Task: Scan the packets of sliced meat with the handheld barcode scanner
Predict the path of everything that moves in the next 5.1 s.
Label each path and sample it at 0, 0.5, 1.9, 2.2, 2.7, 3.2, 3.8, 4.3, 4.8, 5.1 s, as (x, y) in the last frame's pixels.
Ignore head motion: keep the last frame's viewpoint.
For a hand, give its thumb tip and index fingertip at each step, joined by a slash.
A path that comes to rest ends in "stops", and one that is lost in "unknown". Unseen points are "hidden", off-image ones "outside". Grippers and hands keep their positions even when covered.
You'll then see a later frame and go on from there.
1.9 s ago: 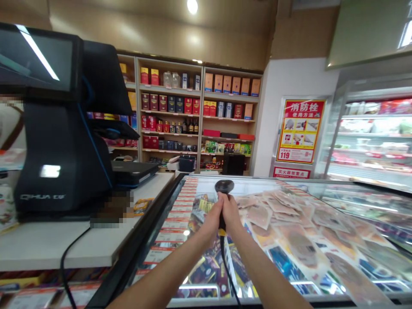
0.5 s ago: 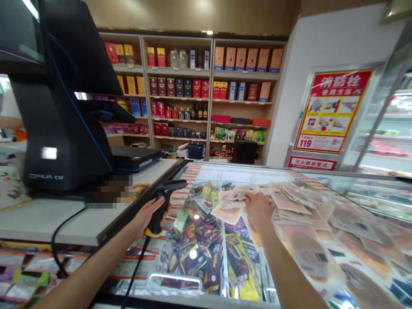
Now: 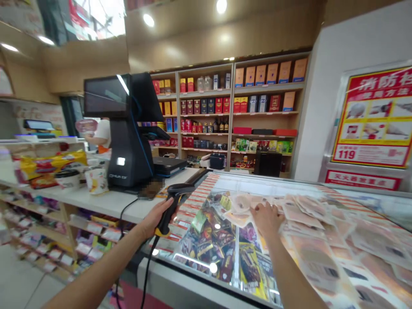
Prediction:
black and yellow barcode scanner: (173, 203) (174, 183) (189, 191) (182, 194) (178, 202) (179, 213) (185, 212) (182, 184) (189, 186) (189, 188)
sliced meat packet: (241, 203) (241, 203) hidden (215, 195) (256, 198) (232, 193) (231, 196) (229, 193) (224, 188) (216, 189)
left hand: (176, 200)/(179, 209) (178, 179)/(180, 187) (190, 185)/(194, 198) (184, 187)/(186, 199) (183, 194)/(184, 205) (183, 206)/(184, 217) (190, 207)/(190, 219) (184, 176)/(186, 187) (192, 181)/(194, 189) (192, 183)/(196, 189)
right hand: (254, 208)/(258, 211) (251, 203)/(252, 199) unknown

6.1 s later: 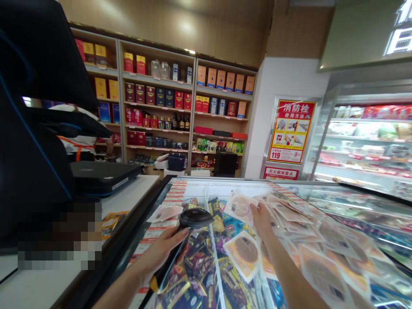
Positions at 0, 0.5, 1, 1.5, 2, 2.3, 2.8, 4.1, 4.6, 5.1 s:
black and yellow barcode scanner: (182, 235) (184, 238) (187, 241) (167, 229) (104, 253) (111, 256) (161, 257) (195, 256) (129, 252) (111, 256)
sliced meat packet: (240, 207) (238, 208) (239, 210) (231, 214) (187, 216) (179, 218) (179, 218) (179, 218) (179, 218) hidden
sliced meat packet: (244, 252) (244, 252) (244, 252) (244, 252) (244, 252) (244, 252) (246, 261) (241, 217) (208, 220) (176, 222)
left hand: (190, 229)/(187, 244) (194, 234)/(189, 249) (196, 239)/(191, 254) (178, 219)/(175, 234) (121, 236)/(120, 253) (126, 239)/(126, 261) (173, 244)/(168, 262) (204, 245)/(202, 263) (143, 239)/(140, 261) (126, 239)/(121, 262)
right hand: (250, 204)/(250, 205) (250, 204)/(250, 206) (250, 204)/(249, 205) (241, 206)/(241, 207) (196, 206)/(198, 205) (198, 210)/(199, 207) (248, 258)/(238, 230) (246, 211)/(242, 211) unknown

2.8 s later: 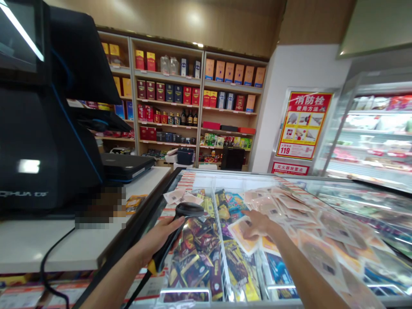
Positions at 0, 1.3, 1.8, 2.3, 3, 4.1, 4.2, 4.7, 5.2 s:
black and yellow barcode scanner: (176, 227) (203, 225) (153, 220) (139, 223) (184, 217) (190, 235) (188, 235) (187, 213) (194, 204)
sliced meat packet: (245, 233) (243, 199) (214, 200) (188, 201) (211, 207) stops
sliced meat packet: hidden hidden hidden hidden (282, 247) (254, 236) (251, 236) (240, 232) (236, 202)
left hand: (186, 217)/(182, 231) (211, 217)/(209, 232) (163, 211)/(161, 228) (150, 211)/(146, 228) (191, 207)/(192, 223) (199, 225)/(195, 241) (196, 225)/(194, 240) (193, 201)/(194, 215) (203, 202)/(201, 212)
right hand: (249, 237)/(241, 215) (250, 199)/(245, 199) unknown

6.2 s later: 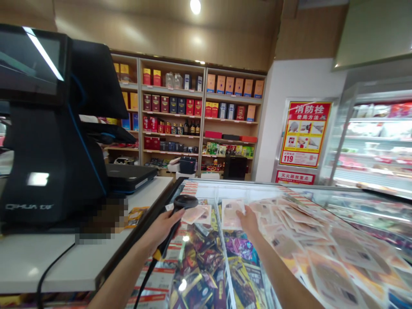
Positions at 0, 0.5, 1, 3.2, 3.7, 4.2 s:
black and yellow barcode scanner: (176, 217) (132, 236) (159, 232) (209, 234) (209, 234) (204, 228)
sliced meat packet: (232, 215) (196, 216) (192, 217) stops
sliced meat packet: (248, 221) (248, 221) hidden (254, 211) hidden hidden
left hand: (186, 209)/(182, 224) (145, 225)/(139, 241) (169, 221)/(166, 240) (217, 227)/(215, 243) (216, 227)/(214, 239) (211, 220)/(208, 232)
right hand: (239, 211)/(238, 207) (207, 212)/(208, 203) (233, 213)/(234, 204) (262, 208)/(262, 211) unknown

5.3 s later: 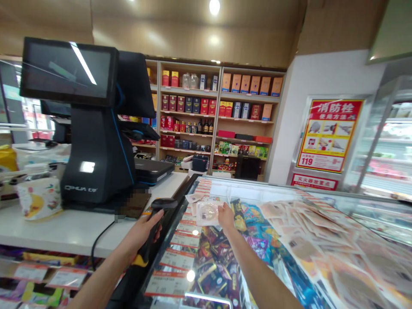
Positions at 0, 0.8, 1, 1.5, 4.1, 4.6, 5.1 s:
black and yellow barcode scanner: (156, 220) (210, 226) (216, 228) (210, 229) (179, 221) (218, 220) (235, 221)
sliced meat packet: (209, 212) (219, 203) (219, 203) (219, 203) hidden hidden hidden
sliced meat packet: hidden (310, 247) (311, 249) (299, 246) (210, 211) stops
sliced meat packet: hidden hidden hidden hidden (284, 234) (284, 232) (283, 215)
left hand: (166, 211)/(163, 223) (218, 219)/(215, 234) (225, 220)/(221, 236) (219, 220)/(216, 235) (188, 212)/(185, 229) (228, 216)/(224, 231) (244, 218)/(240, 237)
right hand: (221, 207)/(222, 204) (296, 245)/(297, 235) (298, 251)/(303, 237) (289, 247)/(291, 230) (240, 211)/(243, 204) (286, 237)/(288, 227) (289, 216)/(291, 222)

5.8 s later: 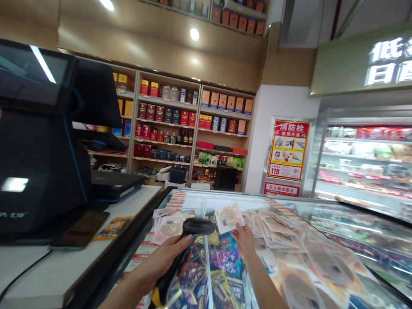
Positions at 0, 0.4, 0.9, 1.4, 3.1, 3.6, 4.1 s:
black and yellow barcode scanner: (183, 245) (159, 237) (111, 245) (113, 240) (155, 232) (172, 233) (179, 235)
sliced meat packet: (229, 218) (225, 220) (178, 225) (173, 228) stops
sliced meat packet: hidden hidden (240, 220) (240, 220) (227, 226) (228, 221) (229, 225)
left hand: (194, 235)/(191, 252) (170, 226)/(165, 244) (127, 232)/(118, 254) (126, 229)/(121, 247) (166, 220)/(163, 235) (181, 222)/(178, 238) (188, 223)/(185, 239)
right hand: (237, 223)/(239, 225) (232, 224)/(234, 225) (190, 224)/(190, 224) (202, 225)/(202, 216) (224, 232)/(233, 224) (232, 225)/(230, 224) (234, 229)/(232, 225)

